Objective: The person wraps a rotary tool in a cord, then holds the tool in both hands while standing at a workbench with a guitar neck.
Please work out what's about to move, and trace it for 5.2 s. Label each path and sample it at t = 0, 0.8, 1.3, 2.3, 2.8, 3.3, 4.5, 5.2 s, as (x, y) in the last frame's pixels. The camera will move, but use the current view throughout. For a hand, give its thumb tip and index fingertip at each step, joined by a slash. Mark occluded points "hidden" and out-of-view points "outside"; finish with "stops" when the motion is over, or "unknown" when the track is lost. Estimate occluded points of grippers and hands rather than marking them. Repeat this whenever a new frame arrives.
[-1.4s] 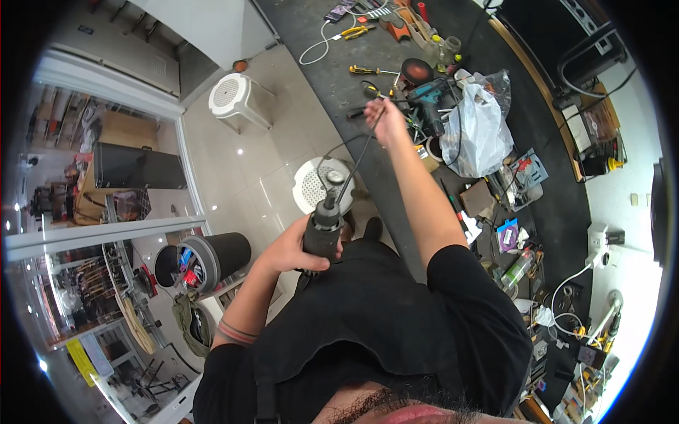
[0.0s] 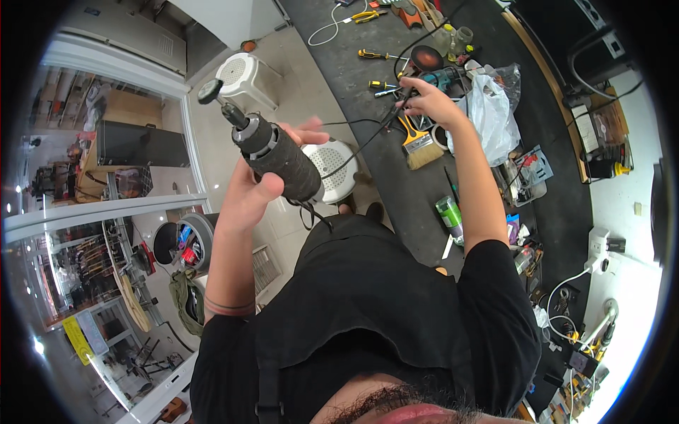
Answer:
black and silver rotary tool: (276, 156) (181, 150) (69, 192) (109, 197) (147, 169) (171, 181) (392, 407) (408, 409)
black power cord: (380, 127) (330, 191) (290, 200) (324, 161) (326, 264) (330, 375) (386, 381) (381, 399)
left hand: (263, 186)/(299, 133) (136, 193)/(164, 123) (44, 264)/(49, 181) (90, 222)/(97, 190) (124, 165)/(135, 155) (143, 161)/(162, 157) (372, 410)/(398, 403) (413, 417)/(425, 413)
right hand: (411, 101)/(401, 79) (337, 193)/(333, 189) (341, 192)/(333, 181) (543, 67)/(554, 88) unknown

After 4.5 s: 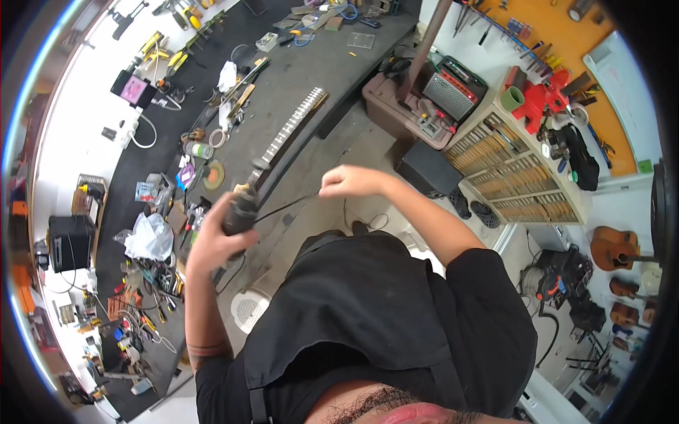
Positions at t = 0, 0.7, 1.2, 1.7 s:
black and silver rotary tool: (241, 212) (247, 182) (255, 213) (272, 228)
black power cord: (297, 201) (281, 210) (326, 184) (317, 217)
left hand: (252, 233)/(248, 202) (239, 173)/(252, 149) (255, 228)/(283, 204) (273, 209)/(291, 210)
right hand: (319, 201)/(326, 200) (289, 223)/(286, 230) (324, 184)/(337, 184) (332, 226)/(330, 229)

